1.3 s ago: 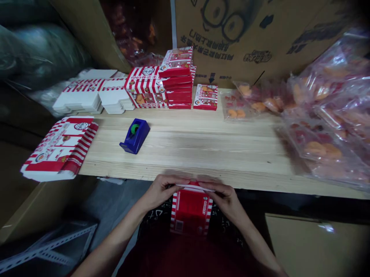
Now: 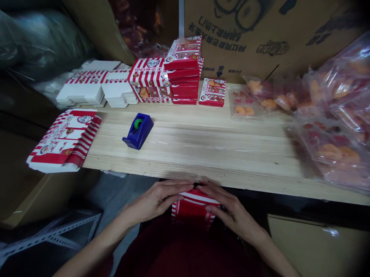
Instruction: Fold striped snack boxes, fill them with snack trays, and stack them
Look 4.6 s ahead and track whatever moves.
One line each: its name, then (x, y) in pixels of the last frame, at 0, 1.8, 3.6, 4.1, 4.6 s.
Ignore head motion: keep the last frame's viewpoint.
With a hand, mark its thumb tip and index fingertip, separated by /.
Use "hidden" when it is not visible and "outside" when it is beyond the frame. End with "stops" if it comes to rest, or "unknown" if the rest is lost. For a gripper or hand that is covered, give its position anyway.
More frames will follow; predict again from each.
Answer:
red striped snack box: (194, 206) hidden (215, 83) (215, 86) (215, 86)
red striped snack box: (62, 136) (62, 136) hidden (147, 137) (201, 190)

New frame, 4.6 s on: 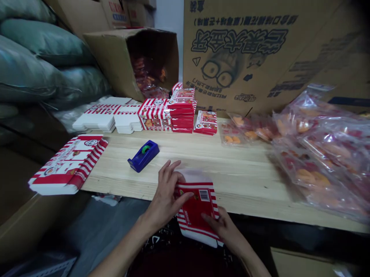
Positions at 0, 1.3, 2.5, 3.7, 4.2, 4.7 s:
red striped snack box: (197, 208) (203, 213) (195, 219) (196, 222) (196, 225) (200, 227)
left hand: (189, 190)/(185, 183) (191, 213)/(194, 199) (181, 193)/(181, 184) (188, 185)/(184, 174) (187, 191)/(195, 188) (195, 192)/(202, 188)
right hand: (201, 215)/(197, 201) (222, 226)/(213, 199) (216, 205)/(219, 188) (215, 192)/(213, 182) (213, 196)/(206, 192) (212, 197)/(205, 189)

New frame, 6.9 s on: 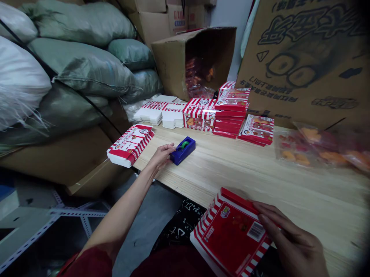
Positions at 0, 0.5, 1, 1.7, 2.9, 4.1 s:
red striped snack box: (232, 233) (260, 196) (259, 191) (241, 206) (247, 192) (241, 198)
clear wrapped snack tray: (295, 149) (295, 149) (295, 149) (295, 149) (358, 170) hidden
left hand: (177, 149)/(174, 152) (176, 155)/(174, 158) (259, 191)/(228, 158) (239, 195)/(243, 182) (228, 171)/(216, 145) unknown
right hand: (261, 220)/(255, 210) (300, 209)/(300, 199) (275, 216)/(274, 206) (286, 201)/(280, 187) outside (237, 215)/(226, 175)

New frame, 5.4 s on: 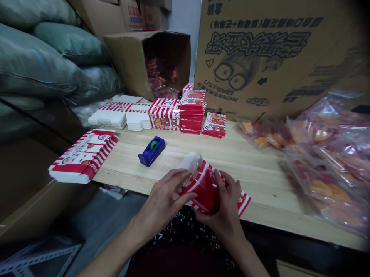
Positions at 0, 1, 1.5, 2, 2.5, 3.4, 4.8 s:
red striped snack box: (211, 189) (215, 186) (196, 229) (196, 225) (195, 225) (198, 227) (198, 228)
clear wrapped snack tray: (191, 177) (212, 183) (198, 210) (197, 205) (197, 205) (200, 206) (199, 203)
left hand: (192, 190)/(194, 173) (192, 170)/(200, 164) (189, 204)/(190, 197) (181, 195)/(188, 197) (189, 205)/(190, 201) (190, 205)/(196, 199) (190, 208)/(198, 198)
right hand: (197, 204)/(217, 172) (226, 181)/(217, 173) (214, 206)/(205, 204) (211, 204)/(208, 200) (219, 204)/(212, 205) (212, 208)/(211, 203) (210, 209)/(207, 201)

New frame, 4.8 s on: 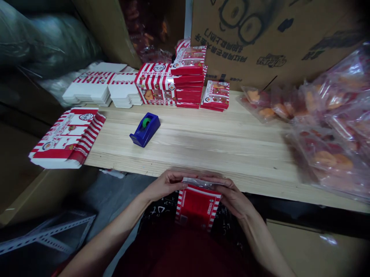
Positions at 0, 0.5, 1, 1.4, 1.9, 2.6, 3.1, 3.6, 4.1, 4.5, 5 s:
left hand: (190, 187)/(198, 177) (189, 184)/(198, 179) (185, 185)/(196, 181) (190, 185)/(197, 183) (192, 183)/(201, 181) (184, 196)/(198, 183) (193, 196)/(205, 187) (202, 189)/(203, 186) (201, 188)/(212, 185) (189, 184)/(195, 179) (186, 189)/(198, 181)
right hand: (211, 187)/(208, 179) (207, 187)/(205, 180) (217, 191)/(211, 186) (213, 191)/(209, 190) (206, 186)/(200, 180) (212, 199)/(200, 184) (212, 200)/(204, 180) (212, 197)/(207, 181) (216, 197)/(211, 183) (217, 198)/(211, 189) (206, 194)/(197, 183)

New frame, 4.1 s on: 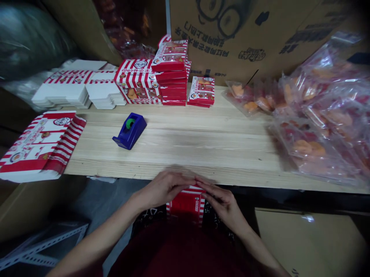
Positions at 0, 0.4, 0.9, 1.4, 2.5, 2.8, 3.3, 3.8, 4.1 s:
red striped snack box: (186, 204) (186, 203) (185, 205) (184, 204) (184, 205) (186, 205) (202, 190) (189, 154) (185, 157)
left hand: (188, 187)/(199, 183) (176, 185)/(182, 179) (173, 190)/(185, 180) (171, 184)/(180, 179) (172, 190)/(176, 186) (173, 181)/(178, 179) (118, 139)/(115, 136) (121, 134)/(118, 139) (113, 142)/(114, 149)
right hand: (204, 195)/(198, 181) (205, 195)/(199, 187) (194, 192)/(184, 183) (194, 192)/(185, 183) (195, 194)/(187, 186) (197, 193)/(189, 182) (225, 179)/(218, 169) (206, 156)/(198, 144) (200, 158)/(192, 152)

